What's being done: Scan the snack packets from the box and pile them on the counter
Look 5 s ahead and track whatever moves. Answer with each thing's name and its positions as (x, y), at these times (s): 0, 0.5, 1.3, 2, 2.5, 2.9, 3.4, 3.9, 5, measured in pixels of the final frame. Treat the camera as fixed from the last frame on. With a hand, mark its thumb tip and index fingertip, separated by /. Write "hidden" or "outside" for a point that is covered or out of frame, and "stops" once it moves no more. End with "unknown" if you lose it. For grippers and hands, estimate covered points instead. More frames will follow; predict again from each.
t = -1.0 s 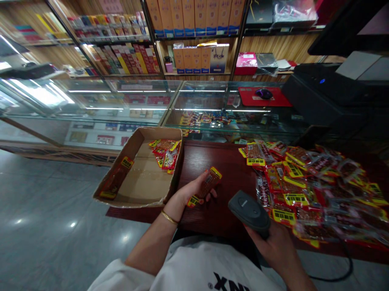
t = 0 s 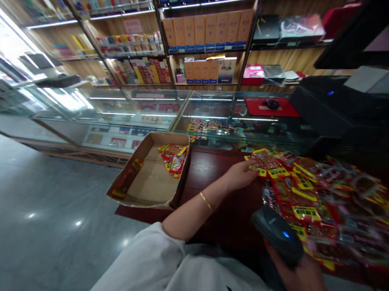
black barcode scanner: (278, 233) (253, 225) (258, 222) (255, 223) (273, 229) (270, 225) (253, 210) (259, 216) (253, 220)
yellow-edged snack packet: (177, 154) (179, 154) (215, 196) (213, 194) (267, 165) (255, 167) stops
clear dark-red snack packet: (176, 163) (176, 163) (176, 163) (176, 163) (176, 163) (176, 163) (179, 155) (175, 146) (211, 174)
right hand: (266, 243)/(266, 238) (248, 238)/(246, 233) (256, 235)/(251, 229) (253, 234)/(250, 227) (268, 240)/(265, 231) (260, 234)/(260, 232) (245, 219)/(246, 226) (248, 225)/(247, 230) (248, 233)/(247, 225)

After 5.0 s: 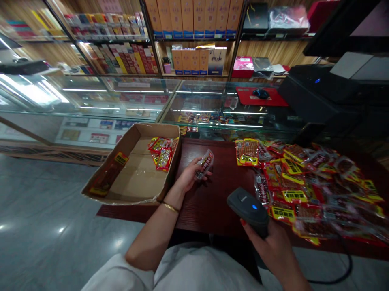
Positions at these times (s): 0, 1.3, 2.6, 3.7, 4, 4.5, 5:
black barcode scanner: (248, 209) (248, 213) (243, 215) (246, 211) stops
clear dark-red snack packet: (204, 165) (209, 164) (259, 152) stops
small red snack packet: (163, 159) (163, 159) (164, 161) (207, 169) (203, 165) stops
left hand: (204, 167)/(207, 159) (208, 168)/(205, 163) (167, 168)/(164, 156) (207, 159)/(205, 158) (204, 156)/(203, 156) stops
right hand: (243, 222)/(242, 215) (247, 226)/(242, 220) (240, 230)/(239, 226) (242, 223)/(241, 220) stops

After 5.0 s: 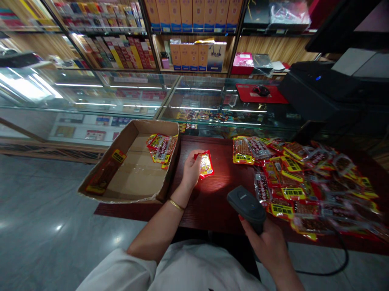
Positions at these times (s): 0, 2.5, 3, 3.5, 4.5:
black barcode scanner: (247, 207) (260, 211) (254, 210) (248, 210) (248, 212)
long brown yellow-ended snack packet: (106, 172) (106, 172) (107, 171) (111, 161) (203, 168)
left hand: (204, 154)/(203, 154) (200, 159)/(204, 157) (107, 178)/(95, 154) (103, 163)/(107, 161) (203, 163)/(214, 167)
right hand: (243, 218)/(242, 216) (254, 224)/(255, 222) unknown

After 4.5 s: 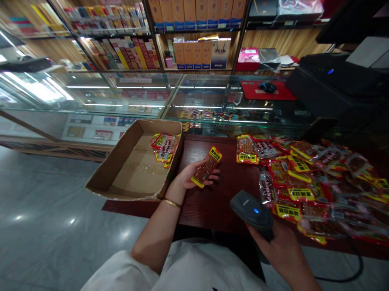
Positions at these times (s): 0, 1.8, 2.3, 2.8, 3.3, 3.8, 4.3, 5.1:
black barcode scanner: (252, 213) (260, 208) (250, 213) (256, 212) (247, 210) (246, 207) (248, 206) (274, 214)
long brown yellow-ended snack packet: (207, 167) (270, 148) (270, 148) (270, 148) (270, 148) (270, 148) (270, 148) hidden
clear dark-red snack packet: (167, 148) (167, 148) (167, 147) (222, 154) (215, 159) (216, 161) (217, 161) (268, 147)
left hand: (206, 162)/(217, 166) (169, 148)/(170, 144) (167, 153)/(165, 150) (222, 160)/(226, 150) (213, 161)/(216, 153) stops
right hand: (252, 224)/(248, 216) (255, 223)/(254, 221) (246, 227)/(245, 221) (250, 224)/(249, 218) (244, 223)/(242, 217) (242, 220)/(241, 215) (244, 218)/(242, 211) (267, 226)/(266, 217)

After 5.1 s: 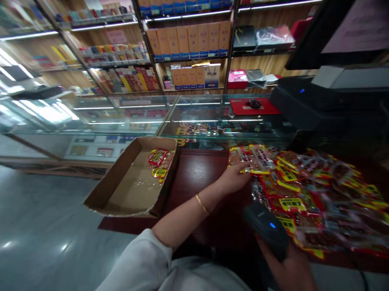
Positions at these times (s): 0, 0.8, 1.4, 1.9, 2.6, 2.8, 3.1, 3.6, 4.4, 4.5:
black barcode scanner: (266, 226) (243, 222) (254, 222) (247, 218) (246, 214) (246, 213) (246, 213) (248, 213) (269, 224) (269, 226)
yellow-edged snack packet: (163, 164) (167, 162) (210, 179) (207, 186) (209, 188) (209, 189) (209, 188) (209, 186) (266, 162) (263, 167)
right hand: (260, 239)/(260, 230) (238, 238)/(239, 233) (247, 236)/(247, 228) (243, 231)/(243, 224) (241, 227)/(243, 219) (240, 224)/(242, 218) (241, 223)/(245, 218) (241, 224)/(244, 219) (264, 235)/(264, 228) (265, 238)/(265, 230)

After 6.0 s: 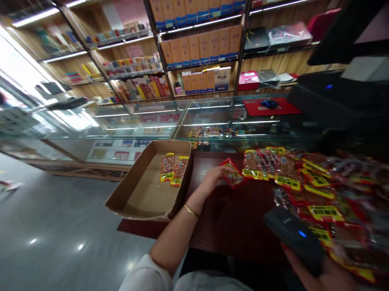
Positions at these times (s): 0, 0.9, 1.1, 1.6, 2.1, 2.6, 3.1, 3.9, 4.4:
black barcode scanner: (294, 236) (279, 231) (279, 232) (281, 230) (301, 240) (280, 233) (289, 233) (285, 232) (277, 230)
small red snack packet: (232, 172) (225, 178) (226, 178) (228, 179) (287, 165) (262, 195) stops
yellow-edged snack packet: (167, 167) (167, 167) (167, 167) (167, 167) (167, 167) (168, 166) (176, 151) (227, 169) (220, 177)
left hand: (226, 175)/(235, 175) (225, 178)/(224, 169) (225, 178)/(224, 169) (229, 173)/(228, 169) (295, 176)/(293, 171) (173, 167)/(167, 164) (180, 161)/(181, 149) (222, 170)/(224, 162) (217, 163)/(234, 167)
right hand: (286, 252)/(286, 234) (277, 243)/(276, 238) (277, 243)/(275, 236) (280, 242)/(276, 231) (299, 254)/(297, 245) (277, 249)/(272, 243) (283, 247)/(280, 244) (279, 242)/(277, 234) (276, 243)/(270, 233)

